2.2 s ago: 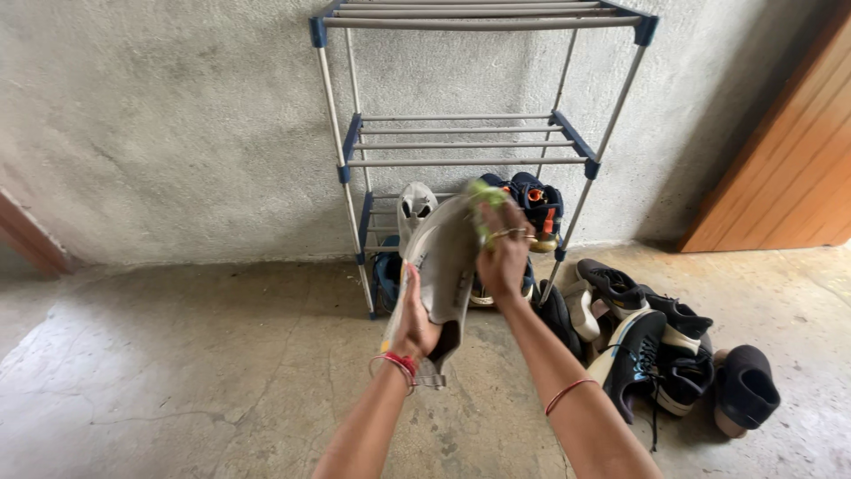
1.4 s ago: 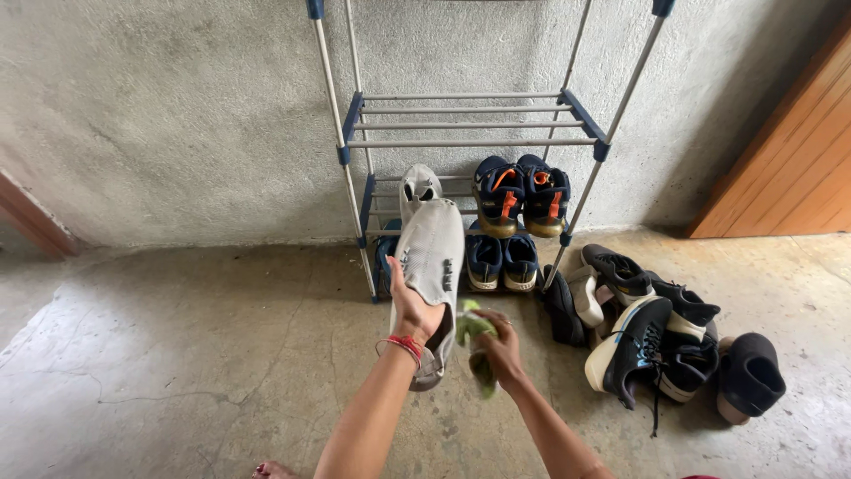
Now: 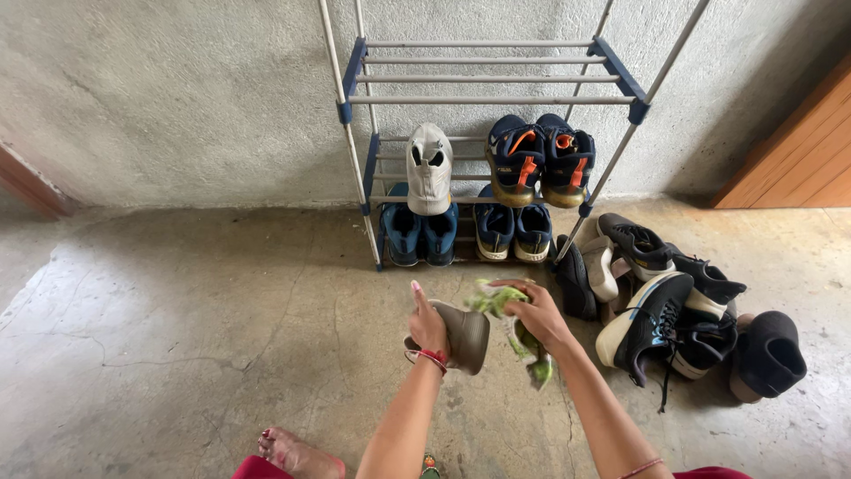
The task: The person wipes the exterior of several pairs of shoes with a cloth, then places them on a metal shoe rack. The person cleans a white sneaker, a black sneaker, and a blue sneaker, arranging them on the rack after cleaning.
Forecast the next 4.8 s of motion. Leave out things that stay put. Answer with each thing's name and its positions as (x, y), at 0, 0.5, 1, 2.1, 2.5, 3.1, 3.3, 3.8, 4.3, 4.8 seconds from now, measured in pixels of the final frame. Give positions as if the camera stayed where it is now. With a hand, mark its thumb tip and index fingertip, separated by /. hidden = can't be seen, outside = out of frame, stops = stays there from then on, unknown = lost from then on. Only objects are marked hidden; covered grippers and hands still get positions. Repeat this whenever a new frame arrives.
white knit sneaker: (455, 335) (475, 329) (464, 301) (416, 288) (423, 289) (428, 292) (430, 291) (425, 290) (450, 303) (439, 331)
green and white cloth: (508, 317) (517, 320) (462, 310) (436, 275) (456, 287) (470, 306) (466, 316) (457, 288) (468, 274) (492, 277)
left hand: (413, 285)/(440, 318) (448, 299)/(457, 316) (428, 291)/(435, 301) (408, 296)/(415, 300) (410, 294)/(415, 299) (411, 295)/(411, 296) (413, 292)/(413, 294) (414, 296)/(414, 298) (435, 291)/(438, 295) (454, 314)/(453, 324)
right hand: (506, 313)/(496, 292) (507, 305)/(512, 285) (465, 353)/(447, 321) (444, 304)/(431, 273) (462, 305)/(460, 281) (471, 326)/(482, 304) (470, 326)/(466, 307) (461, 317)/(461, 288) (478, 298)/(454, 284) (494, 291)/(479, 277)

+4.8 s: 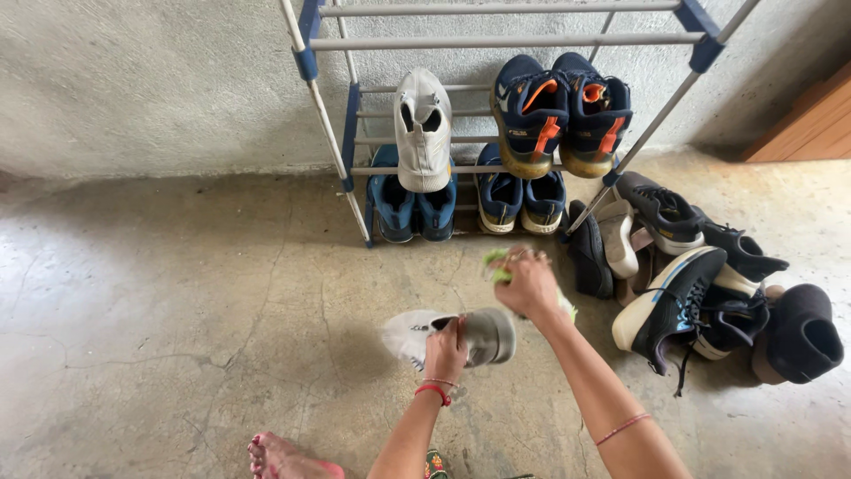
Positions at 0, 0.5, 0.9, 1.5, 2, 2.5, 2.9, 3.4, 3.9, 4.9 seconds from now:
white knit sneaker: (445, 338) (409, 305) (451, 276) (450, 292) (471, 299) (474, 303) (486, 296) (450, 275) (421, 235) (357, 114)
green and white cloth: (508, 273) (484, 305) (531, 313) (522, 368) (523, 276) (551, 214) (563, 231) (532, 344) (534, 330) (414, 215)
left hand: (463, 319)/(462, 329) (469, 323)/(464, 334) (439, 266)/(462, 295) (467, 281)/(458, 297) (468, 302)/(456, 310) (476, 313)/(457, 327) (465, 287)/(457, 297) (452, 256)/(444, 270) (462, 240)/(456, 259) (360, 167)/(345, 154)
right hand: (511, 291)/(492, 273) (478, 334)/(479, 311) (516, 343)/(514, 340) (483, 387)/(485, 377) (526, 308)/(519, 271) (552, 253)/(523, 220) (564, 256)/(550, 224) (456, 356)/(493, 302) (475, 292)/(479, 287) (409, 155)/(416, 152)

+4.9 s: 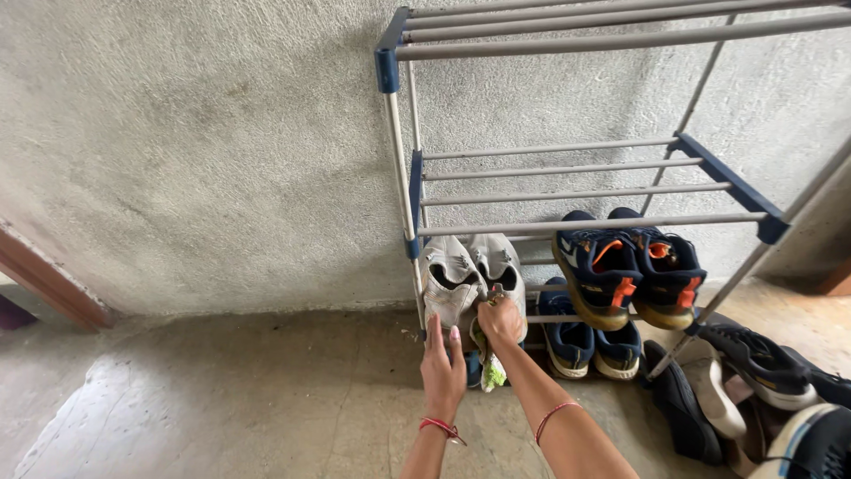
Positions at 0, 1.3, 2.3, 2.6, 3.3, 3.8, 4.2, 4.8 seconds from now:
green and white cloth: (491, 365) (532, 353) (574, 383) (632, 397) outside outside outside outside
left hand: (454, 332)/(436, 315) (466, 335)/(446, 316) (459, 361)/(440, 328) (503, 380)/(481, 345) outside/(551, 430) outside/(590, 428) outside/(648, 431) outside
right hand: (486, 307)/(490, 302) (511, 324)/(521, 307) (561, 352)/(575, 316) (623, 353)/(626, 348) (704, 454)/(728, 451) outside/(750, 470) outside outside

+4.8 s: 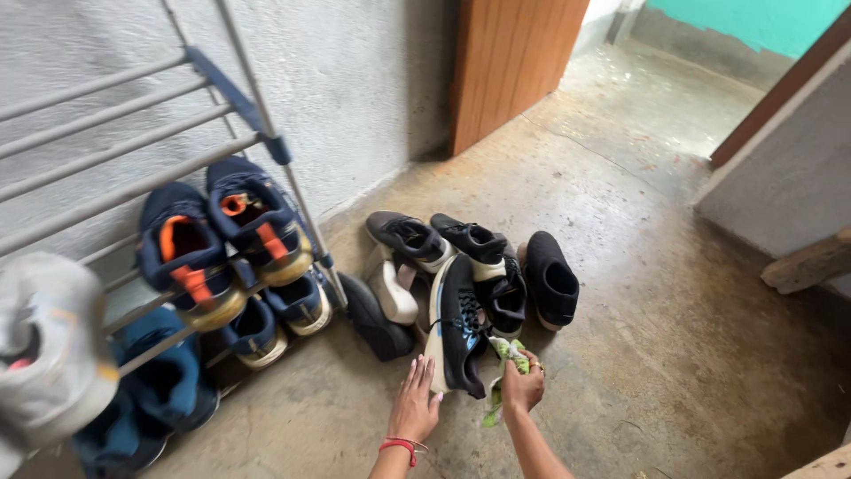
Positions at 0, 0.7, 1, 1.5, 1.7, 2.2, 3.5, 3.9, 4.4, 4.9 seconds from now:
green and white cloth: (505, 366) (480, 355) (473, 362) (493, 415) (450, 470) outside outside outside (310, 459) (287, 433)
black sneaker with white sole and blue accents: (456, 323) (456, 323) (456, 311) (417, 376) (361, 453) outside outside outside outside (264, 472)
left hand: (440, 395)/(430, 354) (451, 370)/(443, 339) (445, 371)/(441, 339) (355, 438)/(340, 400) outside/(264, 468) outside outside outside outside (234, 478)/(279, 465)
right hand: (511, 361)/(520, 351) (460, 336)/(488, 344) (459, 335)/(479, 340) (419, 386)/(437, 375) (362, 458)/(381, 439) outside (300, 419)/(313, 425) (290, 474)/(304, 454) (306, 449)/(320, 425) (285, 436)/(295, 411)

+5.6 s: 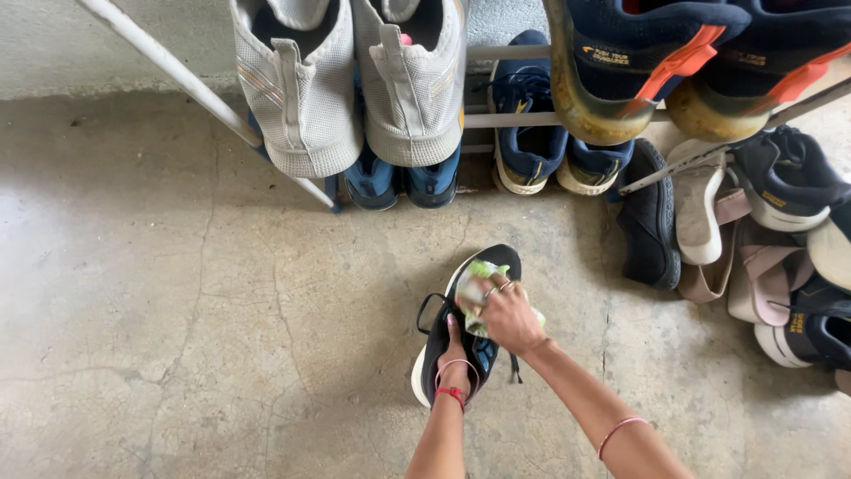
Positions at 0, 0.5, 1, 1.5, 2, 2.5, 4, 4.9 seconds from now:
green and white cloth: (481, 291) (497, 267) (479, 268) (475, 315) (542, 334) outside outside outside
black sneaker with white sole and blue accents: (465, 323) (465, 323) (466, 326) (462, 341) (484, 403) outside outside outside
left hand: (451, 316)/(473, 350) (447, 310)/(462, 332) (441, 314)/(468, 340) (440, 341)/(459, 321) (456, 411)/(500, 353) outside outside/(563, 478) outside
right hand: (471, 315)/(458, 285) (497, 294)/(483, 274) (491, 279)/(459, 266) (485, 345)/(459, 326) (535, 386)/(502, 363) outside outside outside

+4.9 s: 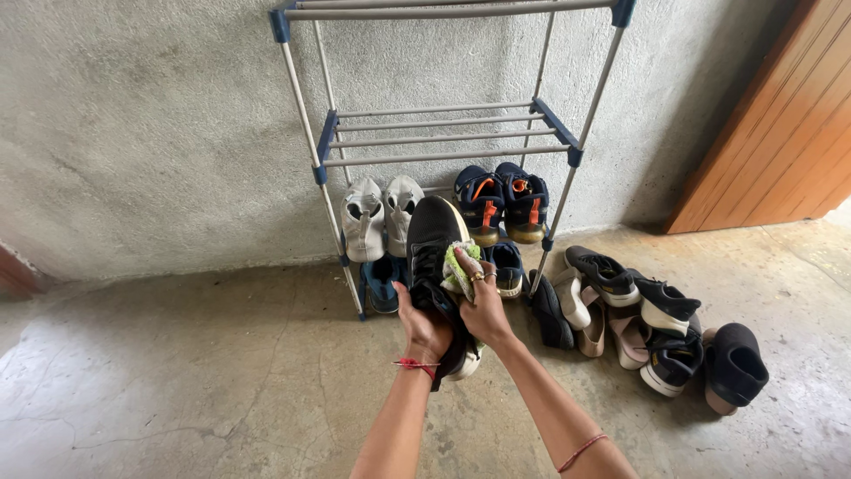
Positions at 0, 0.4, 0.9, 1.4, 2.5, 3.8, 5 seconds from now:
green and white cloth: (461, 270) (456, 313) (451, 287) (466, 281) (474, 277) (493, 264) (522, 252)
black sneaker with white sole and blue accents: (439, 282) (428, 283) (426, 282) (431, 290) (433, 303) (429, 295) (424, 285)
left hand: (394, 282)/(436, 267) (389, 295)/(421, 276) (403, 283)/(450, 275) (419, 287)/(434, 284) (402, 301)/(409, 296) (438, 291)/(443, 293) (389, 289)/(409, 278)
right hand: (469, 302)/(455, 248) (457, 343)/(450, 300) (460, 324)/(435, 289) (470, 306)/(457, 282) (491, 307)/(457, 273) (490, 288)/(488, 253) (518, 269)/(522, 245)

